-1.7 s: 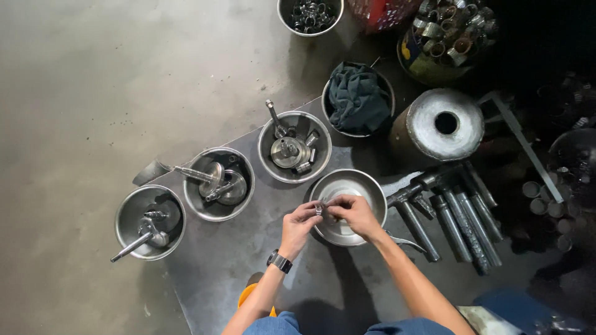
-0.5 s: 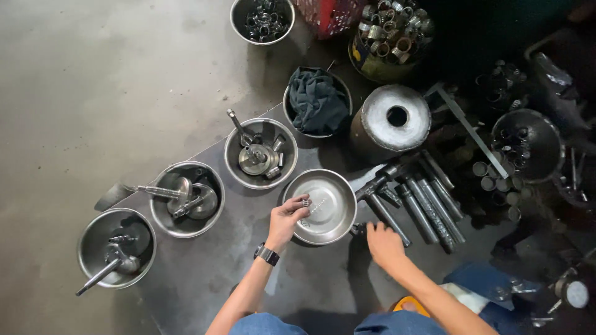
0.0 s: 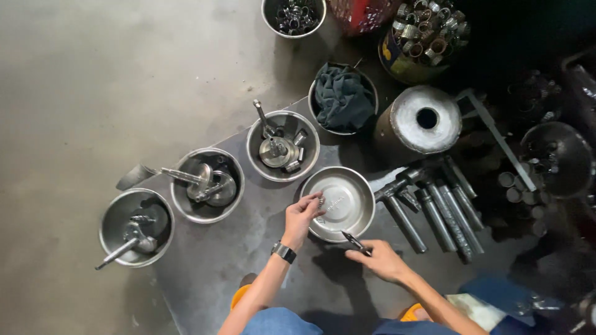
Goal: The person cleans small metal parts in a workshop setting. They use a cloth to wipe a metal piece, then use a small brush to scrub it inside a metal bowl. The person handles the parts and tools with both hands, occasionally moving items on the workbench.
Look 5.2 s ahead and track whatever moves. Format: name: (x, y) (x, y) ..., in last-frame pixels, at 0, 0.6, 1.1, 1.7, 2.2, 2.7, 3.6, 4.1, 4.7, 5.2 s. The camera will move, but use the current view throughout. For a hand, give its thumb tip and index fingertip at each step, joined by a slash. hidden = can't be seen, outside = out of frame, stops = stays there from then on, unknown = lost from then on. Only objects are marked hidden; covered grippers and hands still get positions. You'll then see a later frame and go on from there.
small metal bearing cage: (319, 200) (317, 203) (317, 202) (316, 201) (317, 201) (318, 203) (310, 198) (303, 205) (309, 206) (313, 209)
metal pliers: (359, 246) (344, 211) (344, 210) (340, 212) (341, 213) (339, 213) (400, 247) (391, 244) stops
left hand: (315, 199)/(321, 195) (315, 202)/(320, 196) (317, 201)/(320, 197) (317, 200)/(318, 199) (319, 200)/(320, 204) (321, 198)/(320, 202) (315, 196)/(316, 202) (299, 204)/(303, 200) (304, 211)/(308, 204) (311, 216)/(315, 210)
right hand: (354, 253)/(356, 255) (339, 217)/(344, 216) (338, 217)/(343, 217) (336, 216)/(340, 216) (338, 218)/(343, 218) (338, 219)/(342, 215) (400, 256)/(408, 249) (322, 219)/(317, 204) (322, 210)/(323, 209) (319, 212)/(323, 212)

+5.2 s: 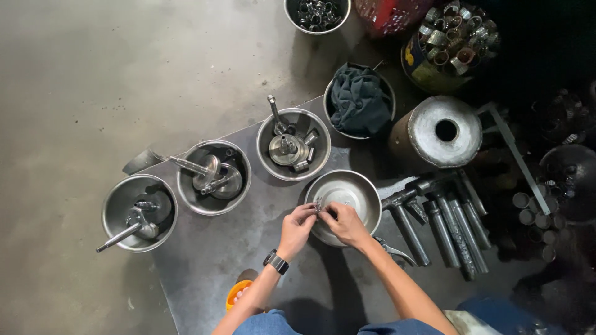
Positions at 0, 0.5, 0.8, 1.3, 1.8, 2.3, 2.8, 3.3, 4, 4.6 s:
left hand: (314, 216)/(318, 210) (306, 211)/(310, 204) (307, 211)/(309, 204) (313, 214)/(317, 209) (305, 209)/(309, 201) (310, 211)/(312, 203) (319, 219)/(323, 212) (312, 213)/(316, 206) (313, 215)/(315, 207) (308, 212)/(310, 204)
right hand: (322, 214)/(326, 213) (325, 223)/(327, 213) (323, 223)/(328, 216) (322, 211)/(322, 209) (330, 224)/(335, 222) (329, 217)/(332, 216) (325, 212)/(326, 211) (329, 222)/(332, 219) (321, 209)/(320, 207) (327, 221)/(328, 220)

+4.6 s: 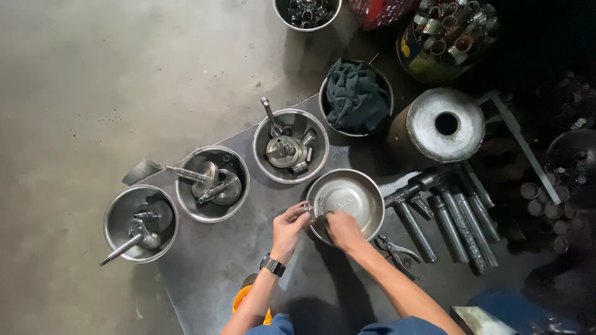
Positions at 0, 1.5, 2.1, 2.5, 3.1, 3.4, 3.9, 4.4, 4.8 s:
small metal bearing cage: (307, 207) (311, 205) (320, 210) (323, 211) (326, 204) (330, 206) (327, 206) (322, 204) (320, 204)
metal pliers: (394, 250) (394, 250) (394, 250) (394, 250) (399, 264) (362, 233) (347, 217) (342, 215) (341, 216)
left hand: (307, 214)/(309, 206) (312, 213)/(313, 205) (321, 220)/(323, 211) (324, 220)/(326, 212) (325, 209)/(330, 206) (326, 205)/(332, 205) (325, 207)/(329, 203) (321, 204)/(324, 200) (319, 203)/(321, 200)
right hand: (328, 222)/(329, 220) (333, 224)/(334, 220) (327, 209)/(325, 208) (332, 210)/(335, 210) (398, 268)/(393, 256) (359, 237)/(363, 237) (348, 222)/(353, 220) (341, 220)/(348, 219) (341, 220)/(347, 221)

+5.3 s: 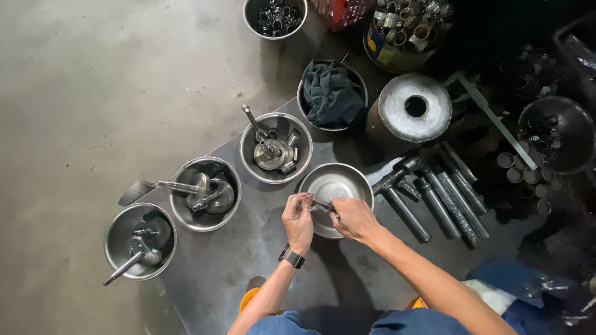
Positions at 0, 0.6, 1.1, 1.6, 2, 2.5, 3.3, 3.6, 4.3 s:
small metal bearing cage: (307, 199) (310, 203) (310, 196) (287, 197) (291, 202) (306, 202) (300, 204) stops
metal pliers: (329, 207) (329, 210) (397, 224) (392, 228) stops
left hand: (310, 196)/(310, 197) (312, 196)/(313, 201) (313, 197)/(314, 199) (285, 199)/(290, 195) (289, 206)/(292, 198) (303, 210)/(308, 203) stops
right hand: (331, 213)/(339, 210) (335, 215)/(341, 212) (394, 229)/(401, 224) (318, 214)/(314, 204) (314, 215)/(317, 208) (310, 204)/(309, 201) (325, 221)/(327, 215) (317, 205)/(316, 201) (320, 216)/(323, 211)

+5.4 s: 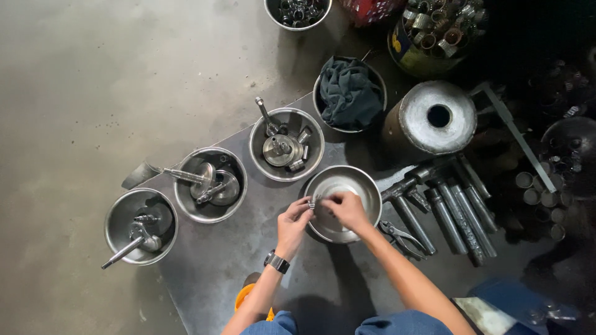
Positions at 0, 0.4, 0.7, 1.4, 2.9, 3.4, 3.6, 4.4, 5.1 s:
small metal bearing cage: (311, 203) (307, 204) (310, 206) (315, 204) (323, 207) (313, 201) stops
metal pliers: (399, 236) (399, 236) (399, 236) (399, 236) (399, 231) (379, 220) (345, 210) (334, 209) (334, 210)
left hand: (310, 211)/(313, 204) (306, 211)/(309, 205) (309, 213)/(311, 207) (312, 213)/(315, 207) (324, 215)/(327, 209) (311, 205)/(317, 201) (310, 203)/(317, 201) (314, 202)/(316, 201) (313, 199)/(313, 197)
right hand: (322, 204)/(323, 204) (326, 216)/(329, 212) (322, 205)/(320, 203) (319, 206)/(321, 206) (381, 234)/(389, 218) (367, 225)/(372, 231) (344, 217)/(350, 216) (338, 216)/(346, 214) (338, 215)/(344, 213)

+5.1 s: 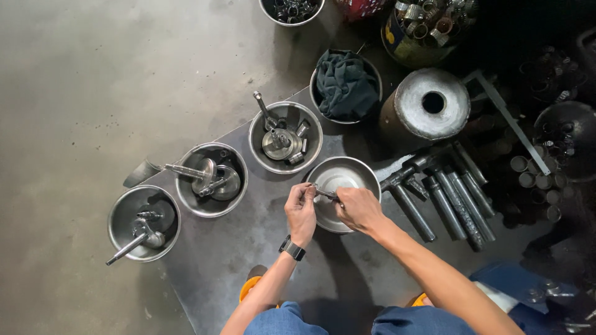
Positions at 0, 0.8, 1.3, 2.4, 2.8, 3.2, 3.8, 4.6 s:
metal pliers: (333, 197) (403, 227) (398, 229) stops
left hand: (312, 188)/(313, 187) (310, 187)/(312, 189) (295, 190)/(300, 187) (313, 203)/(316, 196) (305, 199)/(308, 192) (306, 198)/(309, 192) (315, 202)/(318, 196) (308, 198)/(311, 191)
right hand: (337, 203)/(343, 200) (399, 231)/(408, 219) (320, 210)/(322, 203) (318, 199)/(320, 196) (322, 207)/(325, 202) (325, 203)/(328, 199) (321, 195)/(323, 194) (325, 201)/(330, 195)

